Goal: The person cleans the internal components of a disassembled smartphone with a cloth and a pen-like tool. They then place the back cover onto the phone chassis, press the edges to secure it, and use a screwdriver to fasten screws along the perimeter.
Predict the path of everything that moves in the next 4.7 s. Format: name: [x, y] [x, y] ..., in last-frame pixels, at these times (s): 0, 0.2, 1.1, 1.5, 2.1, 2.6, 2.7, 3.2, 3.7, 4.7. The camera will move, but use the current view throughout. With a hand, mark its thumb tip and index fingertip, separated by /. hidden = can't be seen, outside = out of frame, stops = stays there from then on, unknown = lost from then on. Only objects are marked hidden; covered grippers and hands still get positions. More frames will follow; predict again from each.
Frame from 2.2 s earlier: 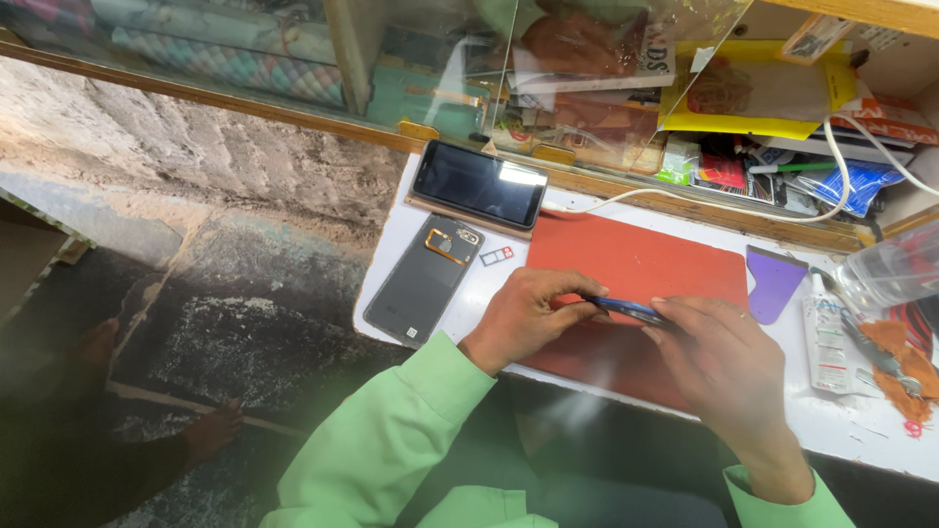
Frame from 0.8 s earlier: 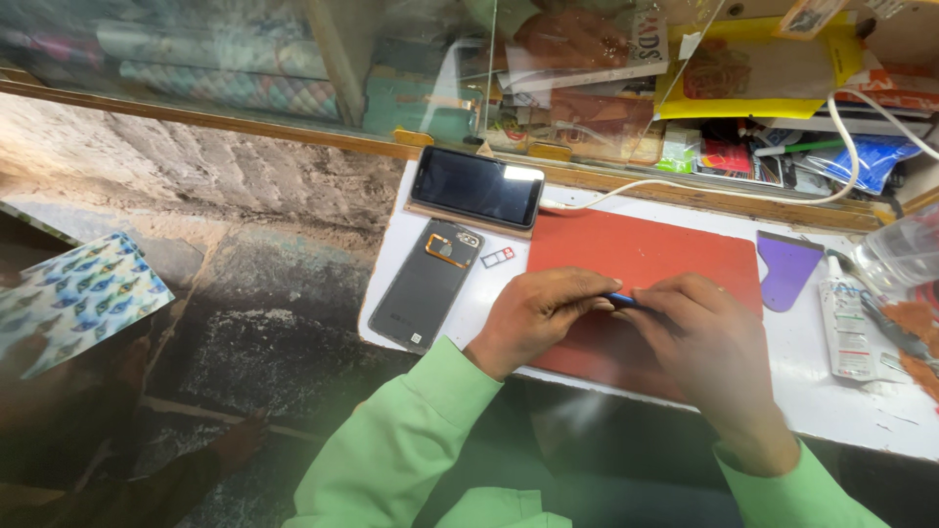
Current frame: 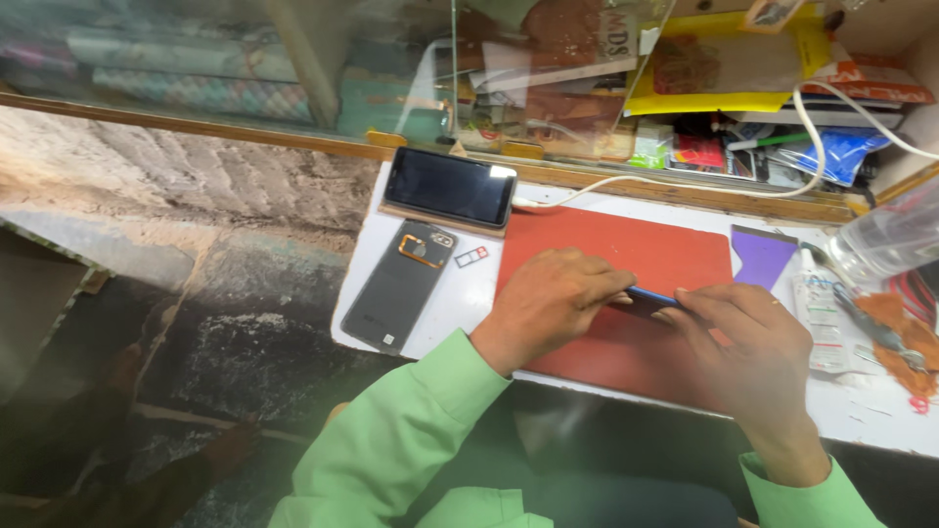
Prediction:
blue smartphone chassis: [648, 298] [661, 303] [670, 304] [688, 308] [653, 289] [645, 273] [646, 271] [650, 271] [612, 278] [589, 295]
left hand: [617, 298]/[631, 279] [613, 300]/[631, 283] [636, 306]/[636, 284] [660, 316]/[671, 293] [637, 308]/[646, 284] [622, 274]/[632, 257] [621, 273]/[631, 256] [625, 286]/[645, 255] [593, 290]/[593, 262] [592, 307]/[597, 292]
right hand: [671, 310]/[687, 290] [695, 322]/[706, 297] [705, 322]/[722, 301] [718, 343]/[740, 300] [697, 328]/[712, 293] [677, 305]/[696, 270] [677, 303]/[695, 272] [672, 297]/[693, 268] [658, 311]/[664, 282] [617, 311]/[620, 291]

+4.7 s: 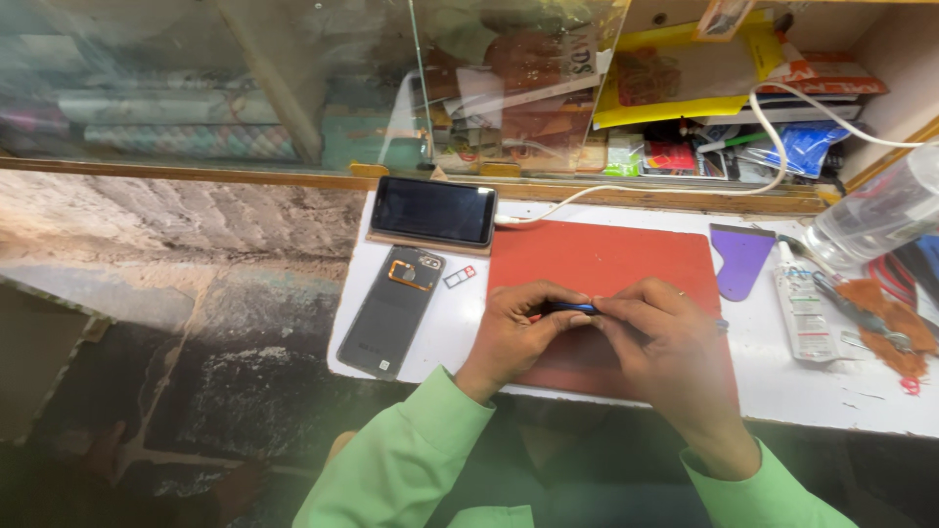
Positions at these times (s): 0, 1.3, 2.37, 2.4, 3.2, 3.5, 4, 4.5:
blue smartphone chassis: [575, 308] [632, 319] [632, 322] [632, 322] [646, 329] [632, 317] [631, 314] [623, 308]
left hand: [579, 319]/[583, 304] [582, 322]/[583, 305] [580, 324]/[582, 307] [579, 323]/[581, 307] [613, 334]/[631, 311] [601, 325]/[613, 303] [597, 321]/[609, 299] [588, 314]/[596, 288]
right hand: [603, 322]/[604, 301] [714, 345]/[717, 326] [689, 346]/[697, 321] [693, 346]/[702, 320] [665, 348]/[684, 312] [670, 344]/[685, 312] [668, 338]/[686, 308] [653, 329]/[666, 304]

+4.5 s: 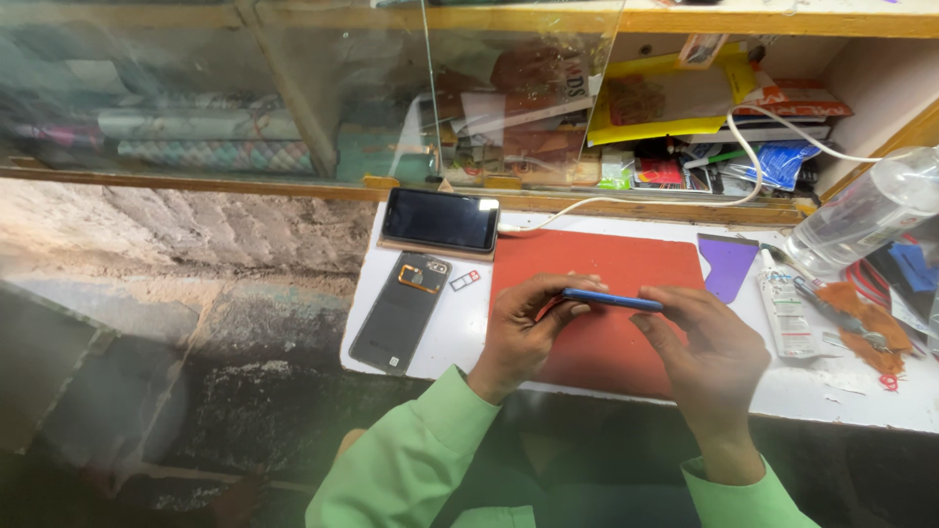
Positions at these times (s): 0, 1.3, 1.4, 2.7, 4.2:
blue smartphone chassis: [610, 301] [580, 309] [579, 309] [568, 305] [560, 310]
small piece of whitish tape: hidden [550, 295] [547, 295] [524, 302] [508, 323]
left hand: [579, 307]/[586, 282] [540, 337]/[550, 318] [542, 337]/[551, 319] [527, 337]/[544, 317] [533, 326]/[527, 295]
right hand: [638, 319]/[649, 296] [655, 350]/[664, 338] [658, 350]/[664, 339] [679, 343]/[677, 341] [668, 350]/[678, 332]

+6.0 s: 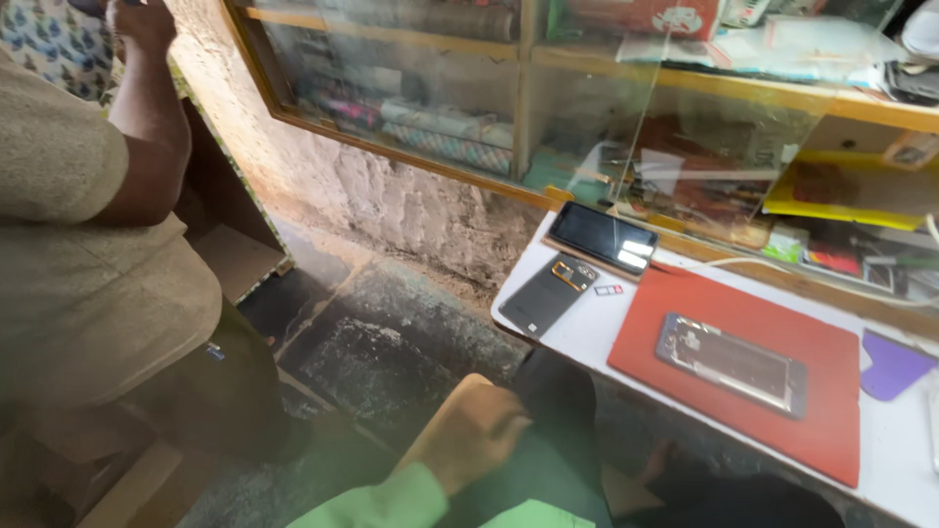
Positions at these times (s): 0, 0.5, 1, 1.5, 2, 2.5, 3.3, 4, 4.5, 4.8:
blue smartphone chassis: [731, 364] [731, 364] [731, 364] [731, 364] [731, 364] [731, 364] [757, 382] [771, 381] stops
left hand: [529, 431]/[520, 416] [469, 466]/[444, 448] [468, 477]/[449, 456] [483, 448]/[475, 417] [584, 417]/[563, 402] [619, 486]/[604, 470] [713, 405]/[725, 329] [725, 368]/[726, 300] [758, 366]/[754, 334] [758, 369]/[756, 334]

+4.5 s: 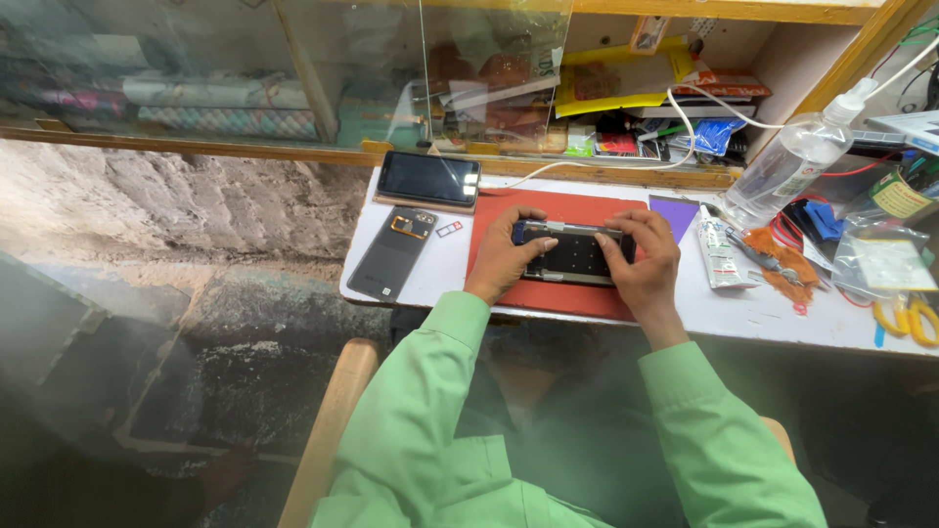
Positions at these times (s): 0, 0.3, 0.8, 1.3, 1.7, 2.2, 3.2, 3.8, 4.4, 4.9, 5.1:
blue smartphone chassis: [572, 254] [564, 254] [560, 254] [557, 254] [557, 252] [554, 250] [555, 249] [565, 252] [572, 251] [584, 251] [587, 250]
small piece of whitish tape: [556, 226] [556, 226] [554, 227] [555, 227] [554, 227] [552, 227] [554, 229] [558, 220] [601, 185] hidden hidden
right hand: [601, 239]/[607, 225] [576, 241]/[574, 233] [574, 235]/[569, 231] [576, 239]/[565, 224] [575, 236]/[569, 227] [566, 235]/[562, 227] [562, 232]/[566, 225] [561, 218]/[566, 223] [605, 183]/[604, 189] outside outside

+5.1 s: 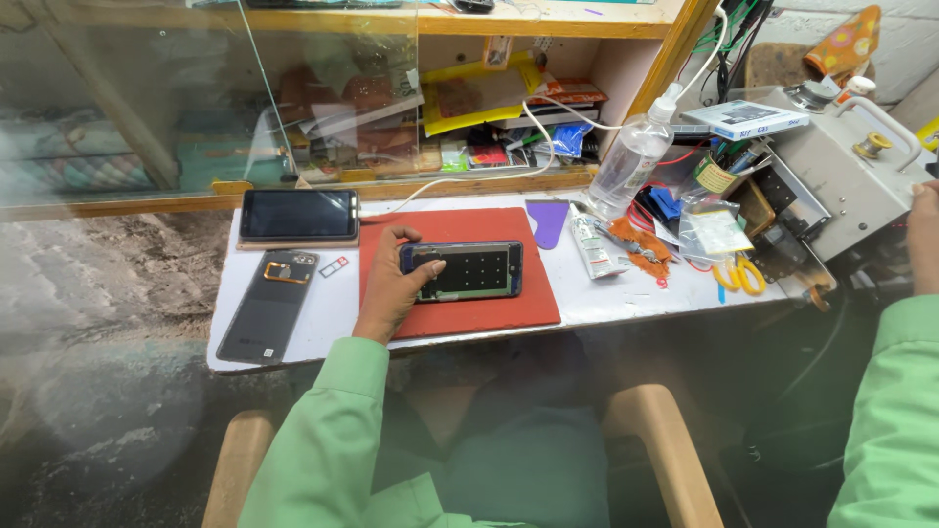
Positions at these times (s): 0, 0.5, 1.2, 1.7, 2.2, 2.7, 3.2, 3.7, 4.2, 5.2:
small piece of whitish tape: [446, 294] [446, 294] [446, 294] [446, 294] [446, 294] [446, 294] [446, 294] [447, 293] [446, 294] [849, 188]
right hand: [922, 158]/[908, 163] [916, 183]/[903, 176] [523, 303]/[523, 294] [459, 305]/[456, 297] [467, 300]/[472, 289] [455, 299]/[460, 283] [454, 295]/[451, 267] [458, 305]/[463, 284] [452, 298]/[452, 294] [851, 195]/[858, 200]

